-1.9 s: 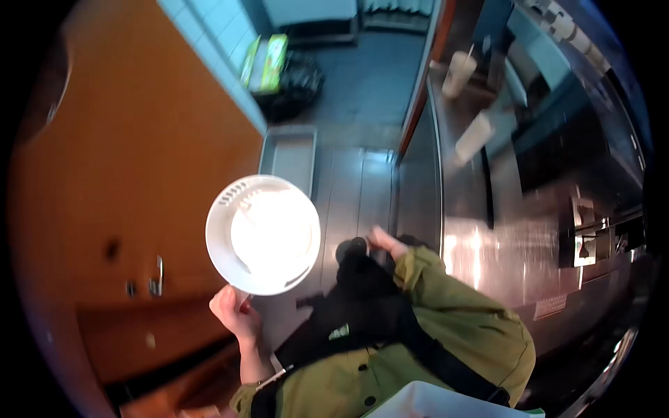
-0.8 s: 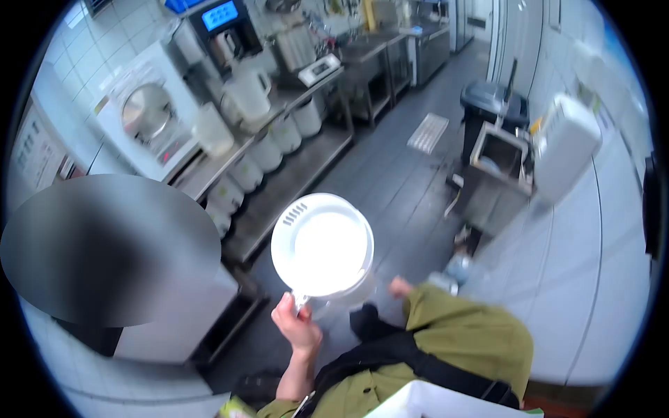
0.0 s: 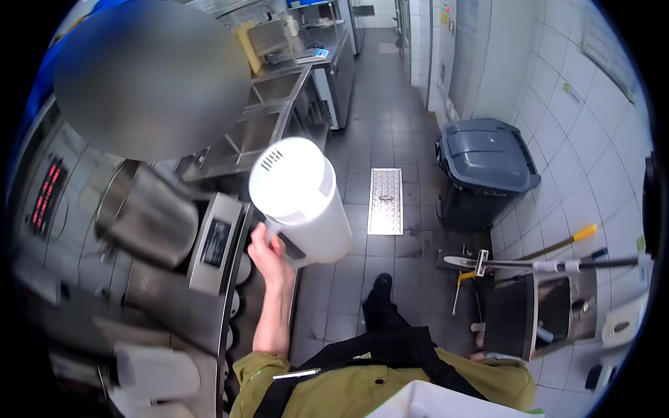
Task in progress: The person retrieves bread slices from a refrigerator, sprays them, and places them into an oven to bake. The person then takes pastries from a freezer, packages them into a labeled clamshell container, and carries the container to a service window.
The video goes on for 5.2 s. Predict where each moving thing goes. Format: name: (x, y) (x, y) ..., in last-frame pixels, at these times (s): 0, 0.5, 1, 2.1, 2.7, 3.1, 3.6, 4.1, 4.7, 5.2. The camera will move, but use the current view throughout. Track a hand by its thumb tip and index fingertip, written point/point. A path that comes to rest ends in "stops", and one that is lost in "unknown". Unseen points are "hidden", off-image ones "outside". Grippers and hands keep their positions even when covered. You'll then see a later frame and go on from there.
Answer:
white lidded plastic pitcher: (301, 201) (287, 42) (279, 35) hidden hidden hidden hidden hidden hidden hidden
left hand: (260, 225)/(273, 248) (265, 41)/(270, 46) (269, 36)/(273, 37) outside outside outside outside outside outside (451, 1)/(451, 1)
right hand: (455, 344)/(454, 348) (408, 137)/(407, 139) (420, 117)/(419, 117) (395, 34)/(395, 35) (395, 29)/(394, 29) (388, 22)/(389, 22) (391, 17)/(391, 17) (398, 8)/(398, 9) (432, 6)/(432, 7) outside

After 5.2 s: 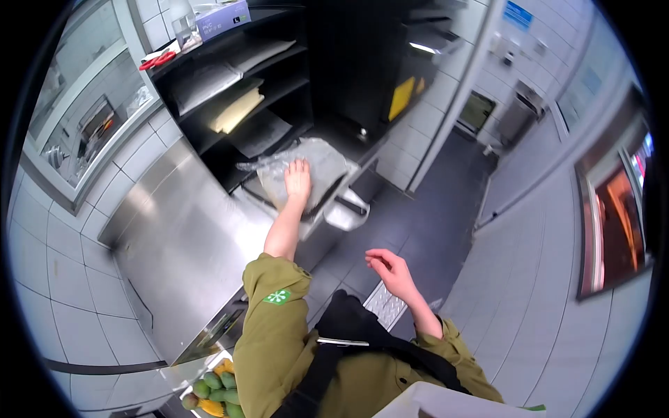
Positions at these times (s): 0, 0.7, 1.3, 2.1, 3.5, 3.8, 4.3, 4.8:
left hand: (305, 176)/(303, 174) (398, 170)/(397, 160) (433, 161)/(431, 159) (460, 17)/(460, 3) (460, 2)/outside (484, 124)/(478, 114) (460, 149)/(458, 146) (397, 194)/(396, 195)
right hand: (373, 266)/(368, 258) (370, 140)/(358, 152) (393, 160)/(375, 163) (497, 93)/(479, 79) (488, 94)/(469, 82) (465, 93)/(449, 84) (426, 129)/(404, 141) (431, 141)/(411, 155)

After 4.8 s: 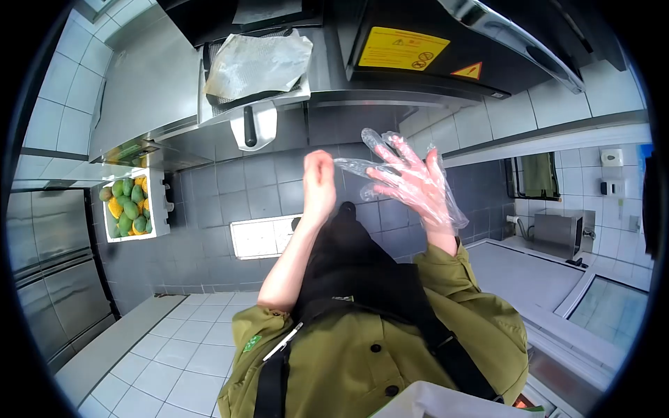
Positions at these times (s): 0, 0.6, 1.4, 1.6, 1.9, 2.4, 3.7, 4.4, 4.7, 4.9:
steel refrigerator door: (353, 123) (353, 119) (423, 155) stops
steel refrigerator door: (225, 141) (225, 141) (260, 130) (283, 122) (277, 123) (216, 210) (224, 189) stops
thick bread slice: hidden hidden hidden hidden hidden hidden (282, 183) (325, 204) (316, 154) (331, 170)
wrapped bread slice: hidden hidden hidden hidden hidden hidden (380, 103) (326, 161) (334, 124) (334, 118)
left hand: (330, 161)/(330, 162) (308, 185)/(304, 175) (261, 117)/(264, 105) (257, 113)/(266, 111) (262, 114)/(270, 107) (199, 253)/(200, 247) (275, 182)/(268, 179) (309, 187)/(321, 180) (299, 153)/(311, 142) (318, 160)/(322, 154)
right hand: (437, 149)/(394, 139) (335, 110)/(333, 109) (394, 150)/(399, 145) (394, 121)/(394, 122) (391, 110)/(394, 108) (406, 101)/(407, 98) (389, 104)/(390, 105) (349, 170)/(355, 167) (351, 141)/(360, 137) (353, 147)/(365, 141)

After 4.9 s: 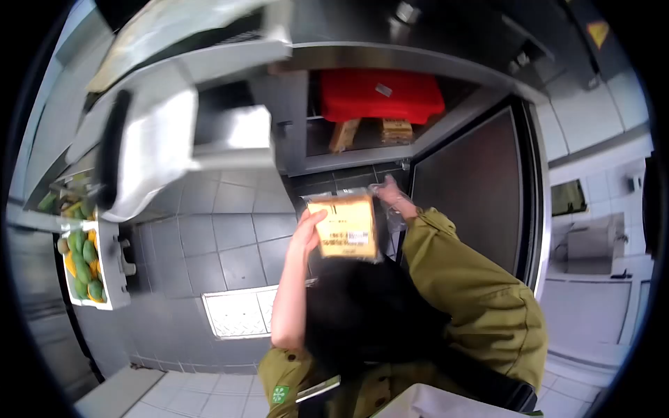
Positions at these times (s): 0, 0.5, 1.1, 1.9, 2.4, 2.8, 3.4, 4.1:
thick bread slice: (344, 227) (304, 267) (288, 243) hidden hidden hidden hidden hidden
wrapped bread slice: (344, 135) (361, 124) (328, 192) hidden hidden hidden hidden hidden
left hand: (321, 211)/(326, 200) (275, 275)/(277, 261) (264, 258)/(268, 246) unknown
right hand: (367, 185)/(381, 175) (357, 126)/(368, 117) (347, 179)/(352, 173) unknown

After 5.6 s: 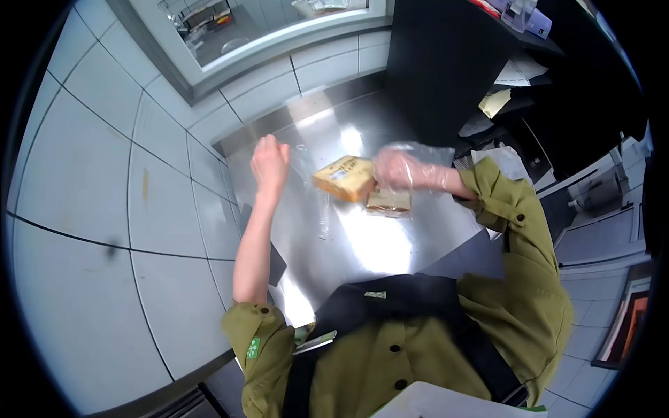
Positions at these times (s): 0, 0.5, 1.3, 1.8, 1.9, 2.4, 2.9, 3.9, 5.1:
thick bread slice: (345, 178) (361, 175) (331, 184) (355, 181) (352, 184) (360, 186) (388, 169) (549, 237) (551, 317)
clear plastic bread wrapper: hidden hidden hidden (325, 168) (320, 166) (334, 178) (286, 159) hidden (338, 203)
white-topped spray bottle: hidden hidden hidden hidden hidden hidden hidden outside (500, 309)
left hand: (279, 149)/(274, 150) (358, 161)/(352, 156) (278, 184)/(283, 196) (353, 184)/(348, 188) (356, 190)/(349, 191) (326, 172)/(323, 177) (232, 167)/(242, 164) outside (502, 333)/(526, 324)
right hand: (379, 176)/(382, 171) (373, 153)/(370, 146) (410, 125)/(410, 130) (380, 161)/(348, 161) (383, 164)/(348, 164) (391, 167)/(366, 167) (425, 164)/(405, 159) (566, 253)/(557, 232) (572, 298)/(566, 282)

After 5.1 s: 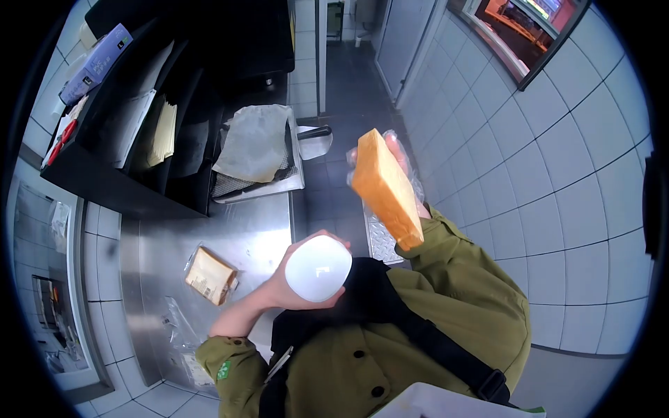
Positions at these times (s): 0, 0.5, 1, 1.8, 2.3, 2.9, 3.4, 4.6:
thick bread slice: (386, 188) (376, 193) (290, 139) (271, 156) (244, 150) (245, 160) stops
white-topped spray bottle: (318, 270) (292, 230) (286, 232) (291, 220) (155, 258) (142, 265) stops
left hand: (338, 290)/(348, 255) (314, 246)/(313, 206) (300, 232)/(294, 203) (300, 217)/(295, 202) (167, 238)/(140, 226) (143, 262)/(137, 271) (189, 269)/(188, 269) (196, 280)/(194, 280)
right hand: (391, 134)/(358, 143) (391, 137)/(360, 147) (334, 132)/(310, 125) (297, 144)/(282, 146) (259, 134)/(251, 135) (226, 210)/(225, 215) (196, 245)/(199, 246) (200, 274)/(201, 269)

